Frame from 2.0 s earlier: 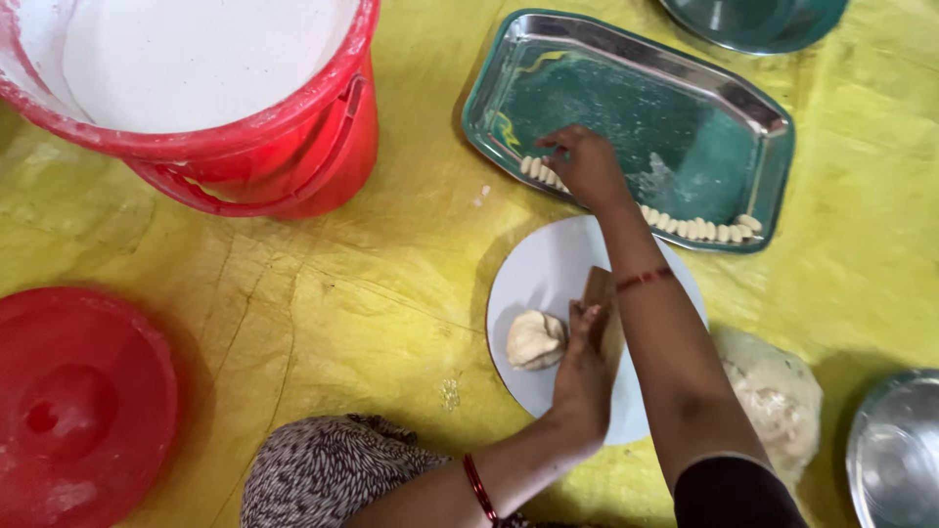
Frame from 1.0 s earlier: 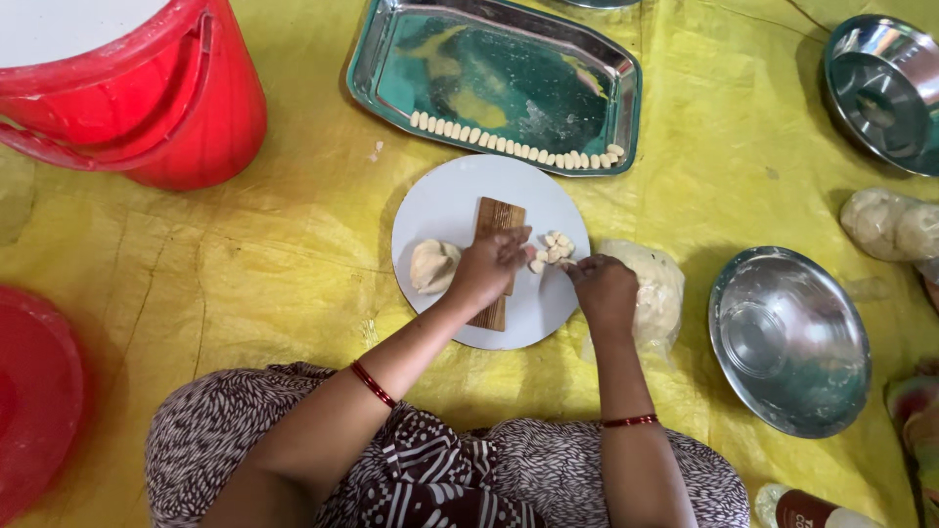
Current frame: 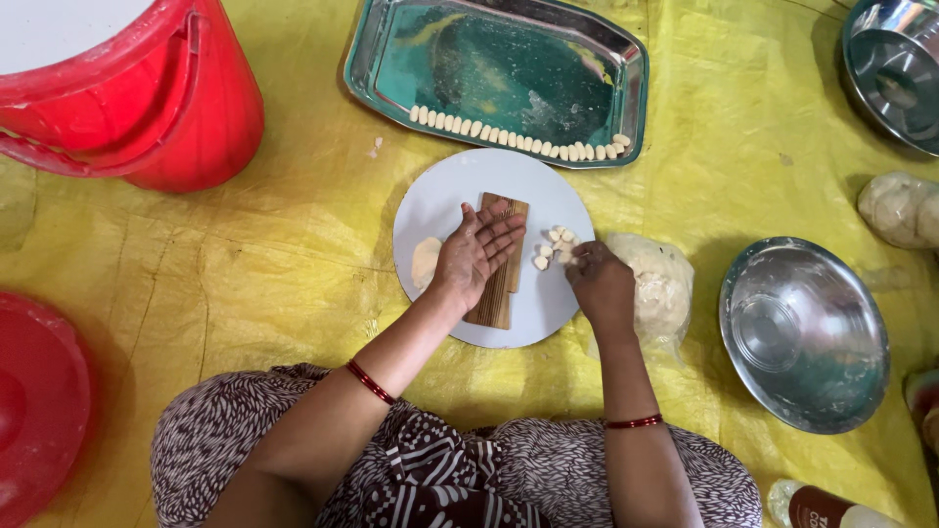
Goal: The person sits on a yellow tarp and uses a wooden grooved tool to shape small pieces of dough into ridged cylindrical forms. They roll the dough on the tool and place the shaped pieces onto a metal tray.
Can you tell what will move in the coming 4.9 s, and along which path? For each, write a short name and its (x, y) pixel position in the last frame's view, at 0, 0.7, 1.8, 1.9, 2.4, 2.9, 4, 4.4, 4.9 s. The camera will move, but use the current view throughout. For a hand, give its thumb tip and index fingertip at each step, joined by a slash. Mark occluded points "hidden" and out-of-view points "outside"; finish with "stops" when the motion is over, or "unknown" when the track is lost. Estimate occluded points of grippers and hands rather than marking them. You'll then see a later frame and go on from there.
left hand: (462, 205)/(505, 208) (462, 282)/(487, 197) (487, 317)/(542, 262) (473, 246)/(522, 197) (462, 228)/(507, 239) (459, 210)/(529, 210) (501, 267)/(534, 217) (525, 260)/(553, 229) (481, 235)/(568, 254)
right hand: (568, 269)/(577, 256) (486, 321)/(488, 227) (444, 316)/(449, 221) (443, 304)/(456, 215) (458, 317)/(463, 220) (577, 231)/(522, 198) (463, 305)/(483, 208) (465, 297)/(493, 203) (468, 315)/(475, 216)

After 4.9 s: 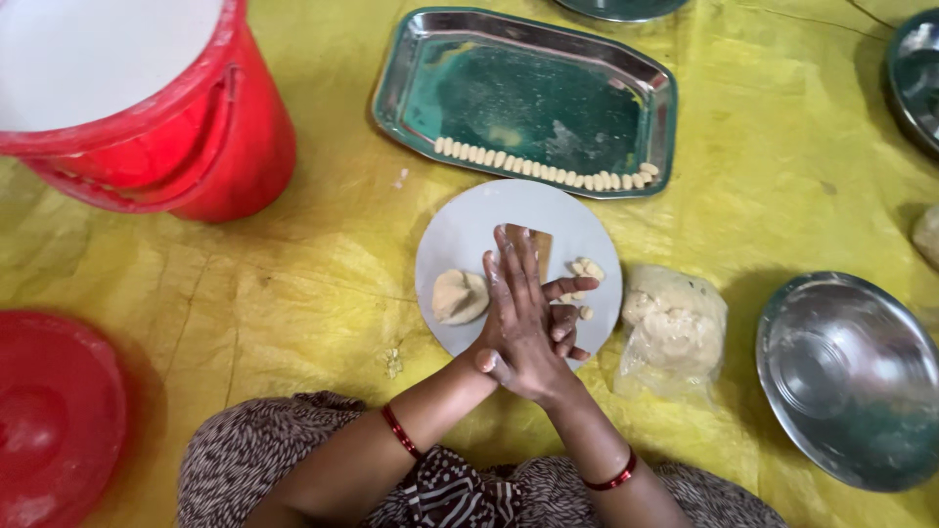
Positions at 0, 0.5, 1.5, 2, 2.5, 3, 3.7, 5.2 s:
small dough piece: hidden (514, 325) (528, 275) (525, 267) (534, 247) (559, 219) (632, 158) (635, 165)
left hand: (500, 269)/(590, 289) (488, 252)/(553, 261) (507, 319)/(505, 281) (506, 313)/(504, 286) (508, 317)/(507, 277) (509, 328)/(504, 284) (511, 338)/(500, 291) (507, 235)/(546, 242)
right hand: (484, 355)/(493, 253) (588, 279)/(553, 223) (529, 282)/(537, 267) (524, 271)/(539, 249) (533, 226)/(551, 216) (563, 229)/(564, 217) (640, 160)/(657, 157) (524, 305)/(538, 269)

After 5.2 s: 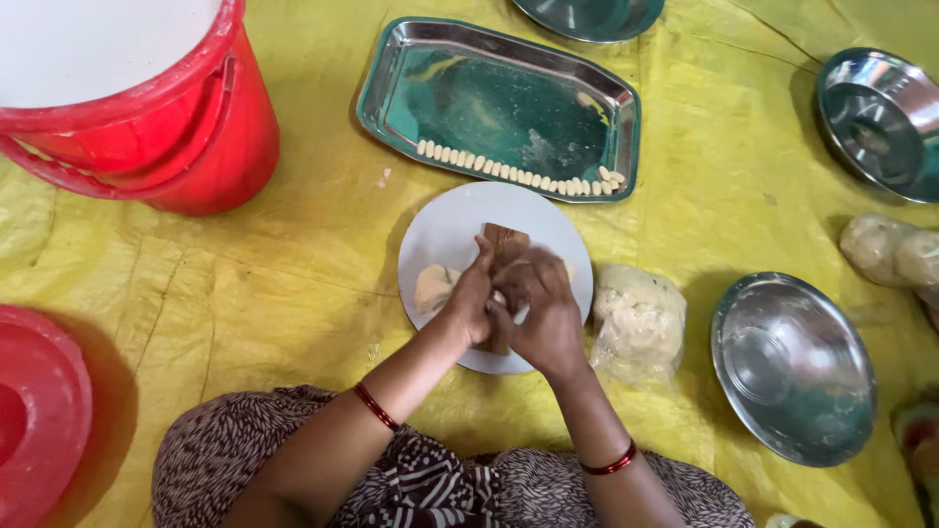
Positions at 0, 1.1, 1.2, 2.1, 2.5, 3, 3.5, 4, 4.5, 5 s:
small dough piece: (499, 298) hidden hidden (480, 314) (474, 305) (504, 277) (500, 263) (508, 247) (580, 190) (600, 174)
left hand: (487, 236)/(523, 244) (484, 267)/(502, 232) (491, 272)/(531, 235) (447, 231)/(528, 226) (433, 221)/(491, 206) (476, 308)/(479, 263) (476, 304)/(483, 266) (481, 307)/(480, 269) (475, 322)/(477, 281) (479, 326)/(475, 282)
right hand: (504, 301)/(517, 267) (467, 316)/(505, 245) (467, 318)/(502, 246) (497, 292)/(499, 263) (468, 311)/(478, 294) (500, 281)/(510, 269) (503, 263)/(518, 238) (507, 232)/(518, 223) (578, 188)/(580, 186) (602, 174)/(616, 177)

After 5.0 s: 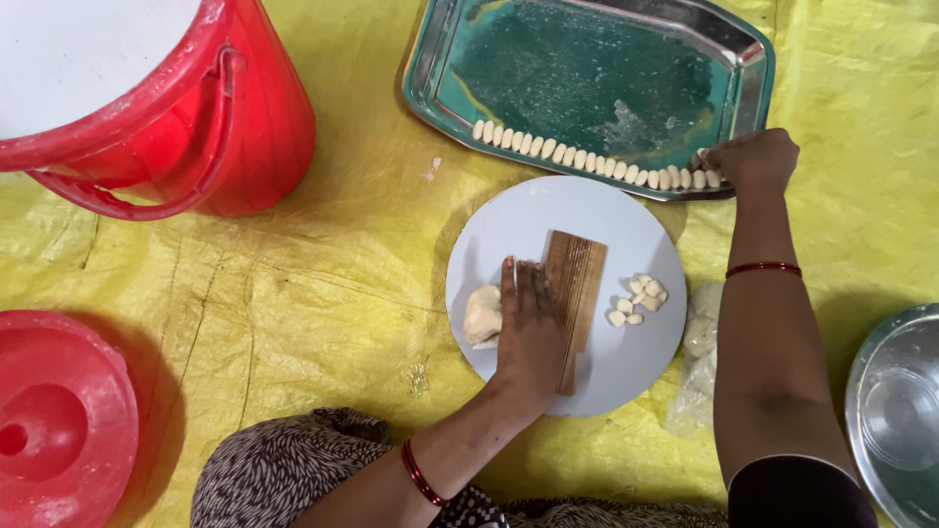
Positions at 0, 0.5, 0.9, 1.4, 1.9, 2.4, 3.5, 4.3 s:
left hand: (540, 344)/(538, 291) (539, 352)/(541, 290) (547, 323)/(547, 274) (585, 249)/(606, 250) (560, 312)/(595, 258) (573, 314)/(611, 256) (513, 235)/(598, 241) (507, 225)/(567, 224)
right hand: (704, 150)/(723, 154) (702, 164)/(724, 164) (641, 285)/(655, 269) (612, 303)/(625, 295) (529, 362)/(546, 267) (484, 375)/(513, 285) (559, 330)/(549, 300) (524, 330)/(535, 307)

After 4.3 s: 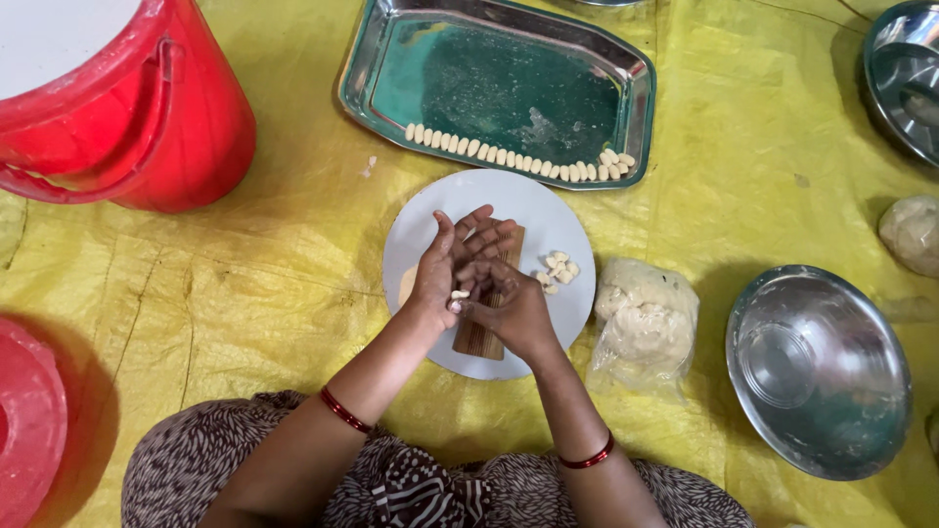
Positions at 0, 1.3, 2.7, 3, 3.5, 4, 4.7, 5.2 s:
small dough piece: (459, 295) (497, 255) (621, 150) stops
left hand: (434, 211)/(490, 212) (486, 308)/(480, 264) (472, 329)/(469, 276) (469, 330)/(469, 276) (467, 309)/(469, 273) (523, 271)/(517, 250) (489, 246)/(538, 238) (455, 281)/(474, 219)
right hand: (454, 306)/(463, 285) (503, 248)/(518, 223) (626, 149)/(640, 146) (625, 154)/(646, 151) (609, 264)/(612, 260) (572, 277)/(593, 269) (444, 286)/(463, 220) (429, 314)/(445, 230)

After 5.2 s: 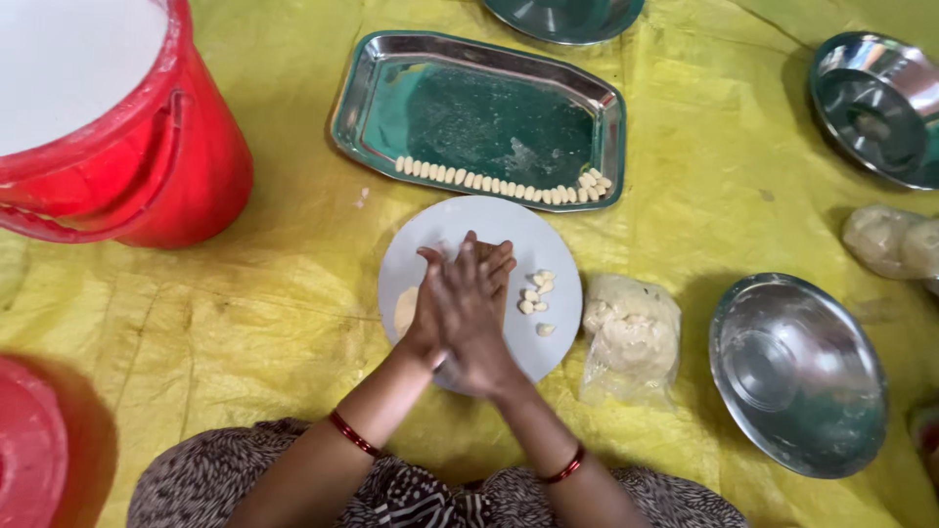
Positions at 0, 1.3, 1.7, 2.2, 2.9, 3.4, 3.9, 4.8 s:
small dough piece: hidden (469, 333) (461, 314) (490, 291) (488, 280) (492, 256) (580, 194) (605, 173)
left hand: (447, 302)/(462, 243) (442, 260)/(508, 265) (413, 234)/(477, 223) (464, 329)/(466, 266) (467, 322)/(474, 273) (468, 319)/(473, 272) (462, 337)/(469, 281) (461, 336)/(469, 283)
right hand: (424, 335)/(435, 255) (521, 277)/(491, 245) (463, 317)/(469, 288) (489, 295)/(496, 285) (489, 275)/(506, 248) (495, 258)/(507, 244) (584, 194)/(584, 189) (618, 165)/(622, 159)

